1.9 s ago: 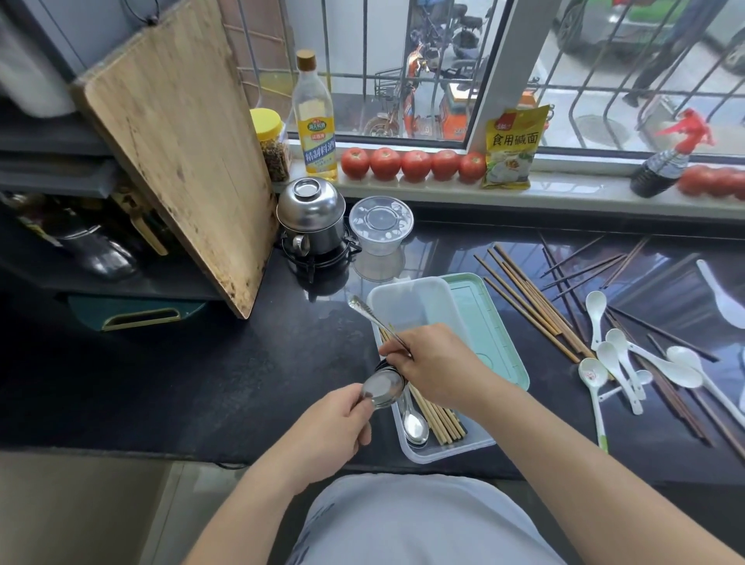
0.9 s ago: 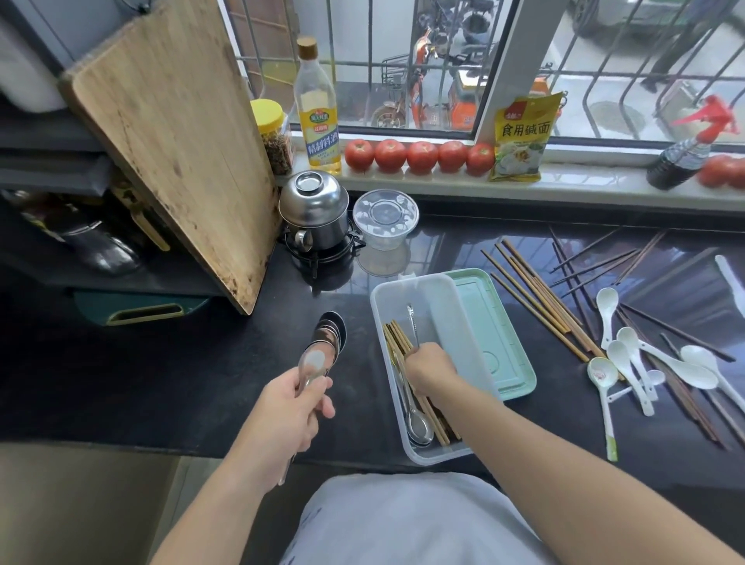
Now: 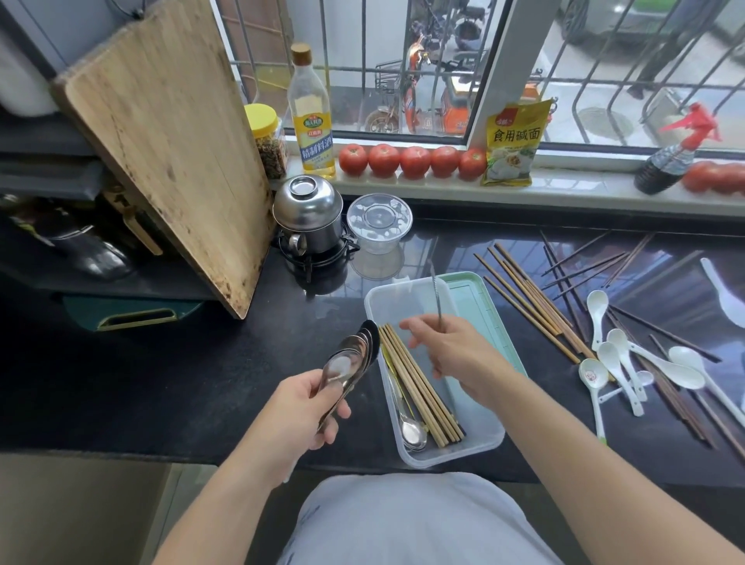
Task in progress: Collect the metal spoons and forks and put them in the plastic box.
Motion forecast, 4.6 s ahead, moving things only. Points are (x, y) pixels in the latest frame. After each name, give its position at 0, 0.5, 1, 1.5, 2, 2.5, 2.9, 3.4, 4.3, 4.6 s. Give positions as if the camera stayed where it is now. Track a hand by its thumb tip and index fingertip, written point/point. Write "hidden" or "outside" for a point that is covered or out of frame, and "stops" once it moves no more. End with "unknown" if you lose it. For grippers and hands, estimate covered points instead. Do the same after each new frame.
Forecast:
bunch of metal spoons: (343, 368) (325, 360) (319, 363) (352, 381) (344, 370) (340, 366) (278, 354) (330, 376) (361, 392) (352, 390)
metal fork: (438, 303) (450, 287) (422, 300) (393, 314) (391, 321) (409, 315) (451, 325) (416, 321) hidden hidden
metal spoon: hidden (405, 370) (402, 407) (403, 410) (403, 410) (403, 410) (403, 410) (403, 410) hidden hidden
left hand: (338, 379)/(351, 392) (310, 371)/(312, 383) (320, 373)/(332, 380) (344, 383)/(354, 396) (337, 378)/(348, 386) (339, 377)/(350, 380) (275, 366)/(285, 376) (334, 383)/(353, 381) (377, 403)/(370, 405) (364, 384)/(381, 394)
right hand: (408, 321)/(400, 332) (451, 323)/(444, 328) (434, 420)/(430, 430) (372, 344)/(364, 346) (380, 356)/(380, 369) (402, 359)/(387, 354) (460, 368)/(462, 361) (408, 346)/(418, 363) (415, 315)/(409, 317) (390, 339)/(379, 351)

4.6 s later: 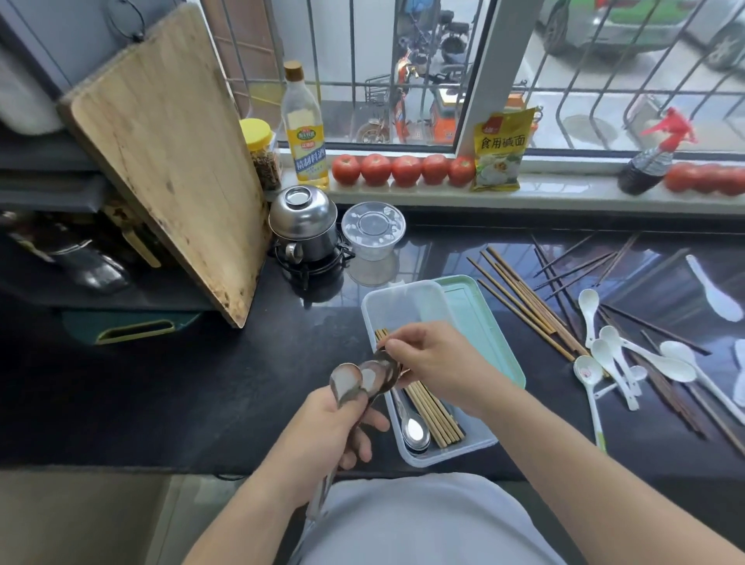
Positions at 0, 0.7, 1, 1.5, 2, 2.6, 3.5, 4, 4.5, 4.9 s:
bunch of metal spoons: (352, 390) (282, 396) (296, 390) (312, 390) (349, 398) (311, 389) (354, 396) (344, 392) (300, 375) (333, 374)
metal spoon: (384, 373) (431, 357) (445, 333) (402, 406) (406, 417) (406, 417) hidden hidden hidden hidden
metal spoon: hidden hidden hidden hidden (369, 407) (411, 364) (408, 415) (408, 415) hidden hidden
metal spoon: hidden hidden hidden hidden hidden hidden hidden (371, 375) (424, 384) (406, 410)
metal spoon: hidden hidden hidden hidden hidden hidden hidden hidden (304, 364) (338, 369)
left hand: (363, 384)/(380, 394) (293, 405)/(303, 416) (309, 398)/(318, 397) (322, 401)/(334, 393) (357, 396)/(371, 398) (320, 389)/(333, 388) (357, 388)/(382, 393) (359, 386)/(356, 405) (303, 374)/(317, 376) (333, 375)/(348, 382)
right hand: (387, 340)/(377, 351) (490, 339)/(480, 333) (477, 371)/(474, 365) (426, 413)/(430, 418) (390, 363)/(373, 356) (435, 398)/(424, 400) (379, 364)/(368, 371) (386, 349)/(396, 358) (438, 410)/(433, 416) (430, 395)/(433, 400)

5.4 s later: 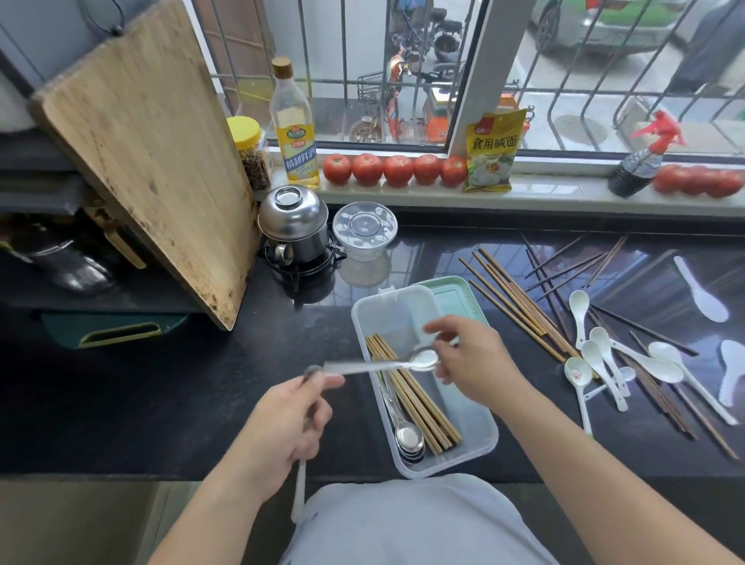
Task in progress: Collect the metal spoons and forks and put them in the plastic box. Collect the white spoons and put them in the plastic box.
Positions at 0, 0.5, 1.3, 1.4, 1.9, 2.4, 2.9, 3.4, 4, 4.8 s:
bunch of metal spoons: (306, 408) (312, 406) (398, 415) (398, 418) (401, 417) (401, 417) (401, 417) (401, 417) (401, 417) hidden
metal spoon: (384, 366) (395, 413) hidden hidden hidden hidden hidden hidden hidden hidden
white spoon with green-tipped handle: (581, 397) (581, 397) (581, 397) (581, 397) (581, 397) (595, 387) (623, 362) (616, 363) (557, 331) (309, 402)
long-handled white spoon: (684, 374) (684, 374) (684, 374) (684, 374) (684, 374) (684, 374) (684, 374) (681, 368) (652, 345) (406, 425)
left hand: (319, 376)/(340, 384) (319, 401)/(332, 402) (339, 379)/(344, 356) (341, 385)/(348, 365) (427, 371)/(443, 369) (593, 404)/(601, 406) (629, 373)/(652, 386) (622, 372)/(630, 381) (550, 332)/(567, 337) (310, 406)/(327, 402)
right hand: (440, 343)/(424, 332) (432, 424)/(428, 433) (417, 425)/(413, 438) (409, 433)/(417, 437) (488, 385)/(484, 392) (597, 419)/(606, 423) (643, 398)/(632, 403) (697, 389)/(708, 389) (660, 353)/(657, 356) (402, 398)/(400, 405)

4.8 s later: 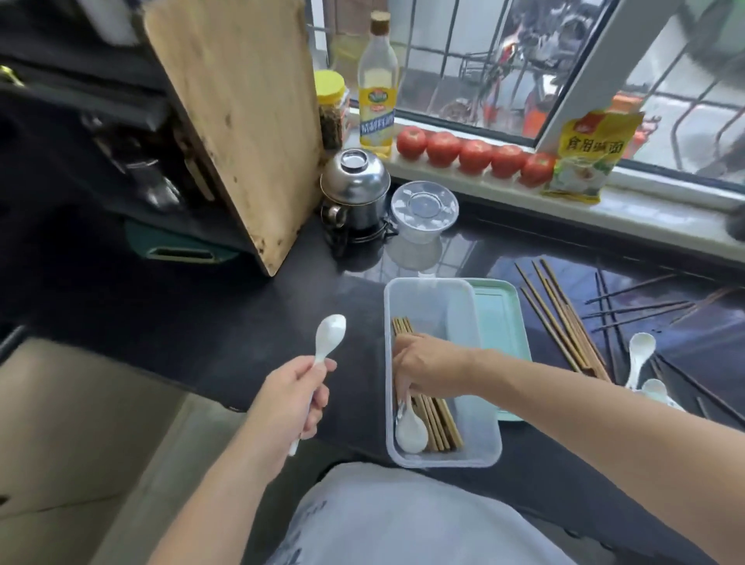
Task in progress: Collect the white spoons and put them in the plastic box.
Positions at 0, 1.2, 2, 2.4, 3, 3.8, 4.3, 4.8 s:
white spoon with green-tipped handle: (319, 361) (415, 364) (409, 379) (408, 398) (404, 398) (419, 397) stops
long-handled white spoon: (410, 414) (411, 390) stops
white ceramic soup spoon: (658, 411) (658, 411) (658, 411) (658, 411) (658, 411) (659, 407) (689, 415) (605, 411)
left hand: (320, 365)/(336, 367) (399, 362)/(399, 378) (351, 354)/(364, 358) (356, 378)/(370, 383) (400, 356)/(419, 358) (637, 449)/(658, 457) (695, 435)/(704, 457) (641, 420)/(641, 430)
right hand: (413, 387)/(409, 393) (437, 344)/(433, 312) (445, 378)/(442, 377) (412, 391)/(406, 395) (419, 403)/(417, 404) (681, 434)/(685, 444) (712, 441)/(721, 467) (661, 448)/(668, 454)

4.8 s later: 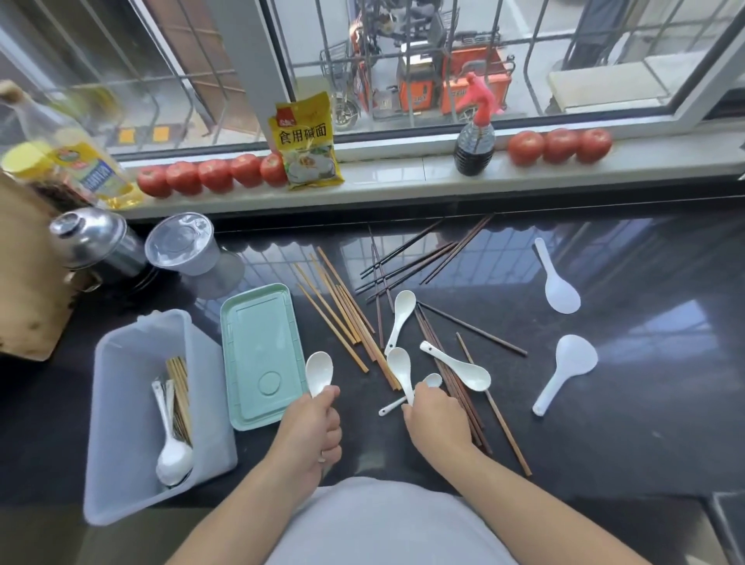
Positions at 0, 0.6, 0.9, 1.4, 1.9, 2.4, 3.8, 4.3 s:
white ceramic soup spoon: (319, 390) (348, 383) (344, 394) (325, 394) (354, 381) (298, 391) (130, 432) outside
white ceramic soup spoon: (404, 377) (359, 376) (347, 387) (328, 386) (356, 376) (309, 400) (191, 416) outside
white ceramic soup spoon: (459, 368) (459, 368) (459, 368) (457, 368) (362, 399) (311, 398) (192, 413) outside
white ceramic soup spoon: (400, 317) (400, 317) (400, 317) (400, 317) (400, 317) (397, 322) (197, 410) (8, 437)
small white spoon: (412, 395) (412, 395) (412, 395) (412, 395) (412, 395) (412, 395) (386, 402) (126, 386)
left hand: (329, 391)/(341, 399) (367, 368)/(379, 388) (352, 389)/(365, 411) (339, 387)/(345, 405) (364, 361)/(369, 410) (324, 397)/(315, 421) (208, 408)/(198, 438) (7, 443)/outside
right hand: (405, 399)/(418, 401) (357, 399)/(376, 428) (346, 417)/(351, 424) (483, 376)/(490, 378) (382, 355)/(374, 362) (401, 302)/(403, 296) (397, 399)/(393, 403) (131, 416)/(119, 415)

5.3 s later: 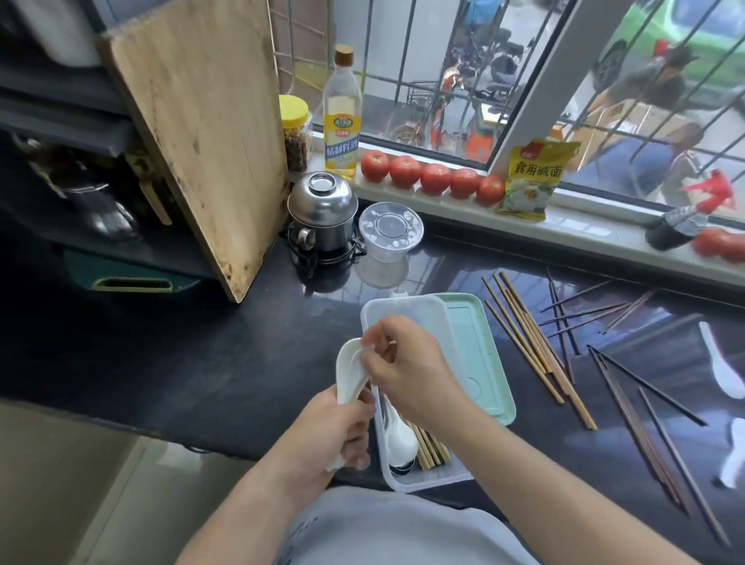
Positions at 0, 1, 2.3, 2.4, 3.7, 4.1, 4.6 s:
white ceramic soup spoon: (348, 394) (331, 374) (343, 390) (319, 390) (313, 379) (315, 387) (372, 388)
white ceramic soup spoon: (349, 390) (333, 371) (344, 387) (319, 386) (314, 376) (315, 385) (373, 385)
white ceramic soup spoon: (352, 387) (339, 366) (384, 390) (419, 356) (426, 353) (422, 349) (416, 342)
white ceramic soup spoon: (354, 379) (398, 371) (414, 357) stops
left hand: (374, 408)/(367, 405) (356, 379)/(359, 392) (359, 395)/(375, 413) (338, 394)/(351, 414) (329, 384)/(344, 388) (334, 394)/(326, 409) (382, 388)/(392, 420)
right hand: (366, 349)/(362, 342) (420, 331)/(407, 340) (399, 345)/(388, 356) (420, 322)/(408, 322) (430, 333)/(426, 327) (410, 350)/(408, 337) (389, 378)/(390, 398)

